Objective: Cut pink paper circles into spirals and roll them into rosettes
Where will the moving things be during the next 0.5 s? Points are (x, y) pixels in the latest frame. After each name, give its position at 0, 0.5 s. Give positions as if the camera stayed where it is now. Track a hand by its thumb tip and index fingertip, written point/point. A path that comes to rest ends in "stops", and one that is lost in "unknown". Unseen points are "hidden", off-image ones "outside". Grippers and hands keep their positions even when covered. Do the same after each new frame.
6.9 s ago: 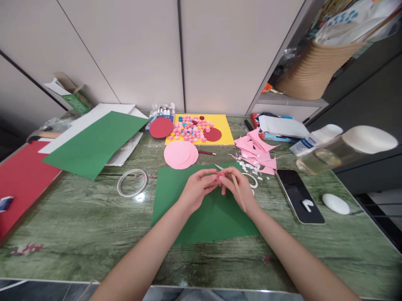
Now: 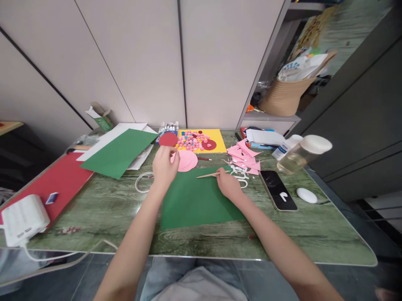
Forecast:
thin wooden stick: (210, 175) (206, 163)
right hand: (218, 176)/(219, 173) (282, 200)/(291, 202)

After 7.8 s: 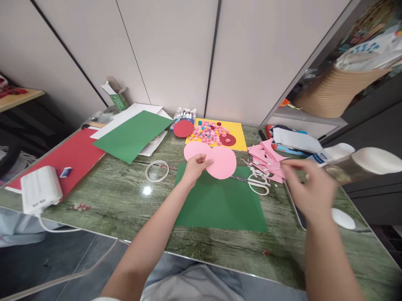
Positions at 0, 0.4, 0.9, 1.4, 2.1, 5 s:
white-handled scissors: (250, 181) (249, 182) (256, 175) (251, 181) (251, 182) hidden
right hand: (273, 172)/(270, 168) (260, 187)/(254, 181) (255, 181)/(257, 178) (247, 183)/(252, 187) (247, 183)/(253, 188) unknown

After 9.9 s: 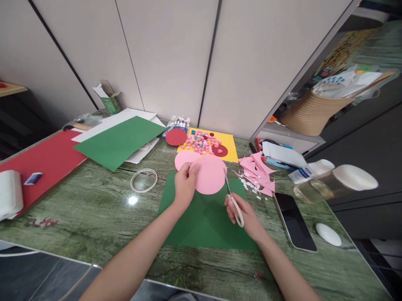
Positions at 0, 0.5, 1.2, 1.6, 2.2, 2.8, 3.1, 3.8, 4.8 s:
left hand: (199, 166)/(199, 171) (211, 175)/(206, 165) (209, 176)/(205, 165) (207, 173)/(203, 166) (208, 175)/(206, 168) (203, 171)/(201, 166) stops

